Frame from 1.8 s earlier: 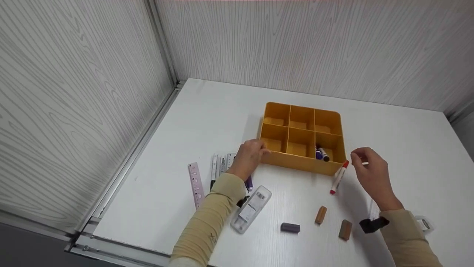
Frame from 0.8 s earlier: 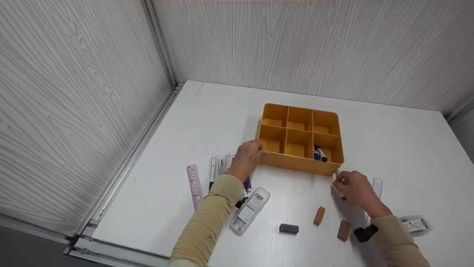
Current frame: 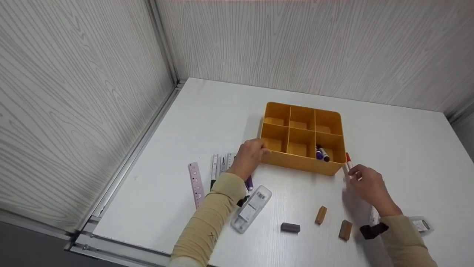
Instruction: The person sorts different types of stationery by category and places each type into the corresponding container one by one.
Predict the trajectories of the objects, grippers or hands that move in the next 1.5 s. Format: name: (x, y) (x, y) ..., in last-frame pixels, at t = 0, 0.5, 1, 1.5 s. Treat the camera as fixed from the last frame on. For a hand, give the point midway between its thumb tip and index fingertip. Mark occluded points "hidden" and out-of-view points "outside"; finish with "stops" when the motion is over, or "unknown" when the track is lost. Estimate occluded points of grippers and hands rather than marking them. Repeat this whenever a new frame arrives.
red-capped marker: (351, 168) (361, 154) (343, 152) (338, 154)
right hand: (346, 173) (356, 160) (344, 155) (341, 156)

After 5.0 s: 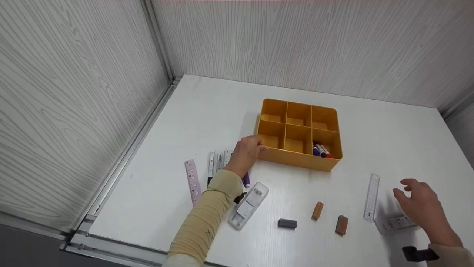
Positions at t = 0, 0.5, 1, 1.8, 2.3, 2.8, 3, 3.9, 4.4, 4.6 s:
clear plastic stationery case: (399, 222) (399, 222) (393, 215) (394, 207) (390, 192) (377, 160) (368, 151) (333, 128) (323, 126) (321, 125)

